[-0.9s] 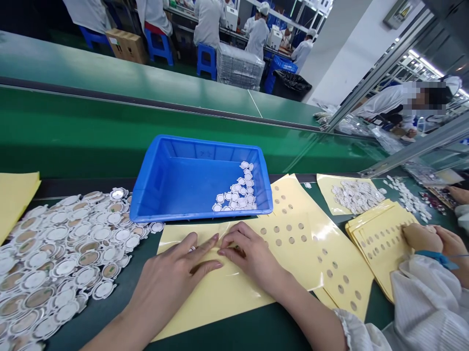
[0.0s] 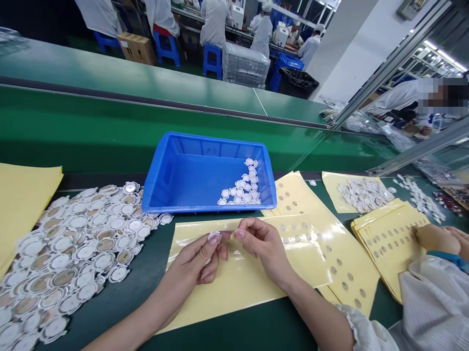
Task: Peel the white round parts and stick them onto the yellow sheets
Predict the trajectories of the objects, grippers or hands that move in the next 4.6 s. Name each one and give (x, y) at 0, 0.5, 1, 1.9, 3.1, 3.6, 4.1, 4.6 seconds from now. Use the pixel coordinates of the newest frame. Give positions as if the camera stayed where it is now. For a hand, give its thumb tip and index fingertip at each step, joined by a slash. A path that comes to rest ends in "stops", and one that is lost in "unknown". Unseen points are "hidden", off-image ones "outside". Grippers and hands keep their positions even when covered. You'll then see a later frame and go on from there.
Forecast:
white round plastic part: (214, 237) (223, 239) (224, 244) (224, 242) (224, 243) (224, 242) (162, 241) hidden
left hand: (221, 236)/(227, 249) (229, 243)/(222, 254) (225, 237)/(222, 257) (225, 235)/(221, 255) (225, 237)/(221, 255) (225, 238)/(220, 257) (163, 238)/(159, 247) (174, 238)/(171, 234)
right hand: (235, 230)/(238, 238) (233, 233)/(235, 242) (230, 235)/(233, 240) (224, 240)/(231, 244) (222, 240)/(231, 244) (221, 244)/(228, 243) (249, 221)/(239, 226) (256, 215)/(248, 220)

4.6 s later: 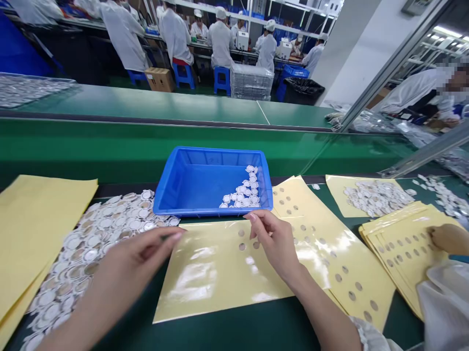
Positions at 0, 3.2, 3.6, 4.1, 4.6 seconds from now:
white round plastic part: hidden (223, 234) (231, 228) (236, 229) (237, 231)
left hand: (178, 236)/(178, 233) (232, 232)/(233, 229) (238, 226)/(236, 226) (233, 225)/(236, 231) (235, 227)/(238, 234)
right hand: (251, 216)/(245, 222) (246, 224)/(249, 226) (241, 229)/(245, 232) (240, 225)/(245, 234) (236, 225)/(244, 235)

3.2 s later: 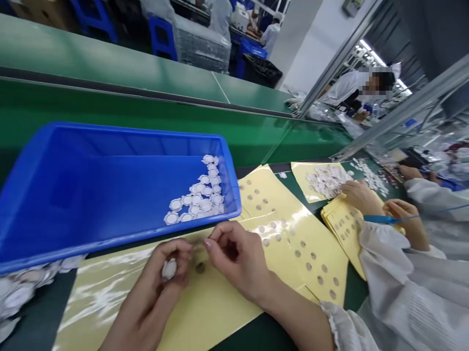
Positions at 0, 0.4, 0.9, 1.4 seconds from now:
white round plastic part: (169, 268) (182, 257) (191, 253) (192, 256)
left hand: (184, 262)/(187, 252) (193, 253)/(192, 248) (185, 251)/(193, 253) (188, 253)/(195, 257)
right hand: (205, 245)/(211, 245) (198, 257)/(205, 259) (197, 251)/(206, 259) (190, 251)/(204, 259)

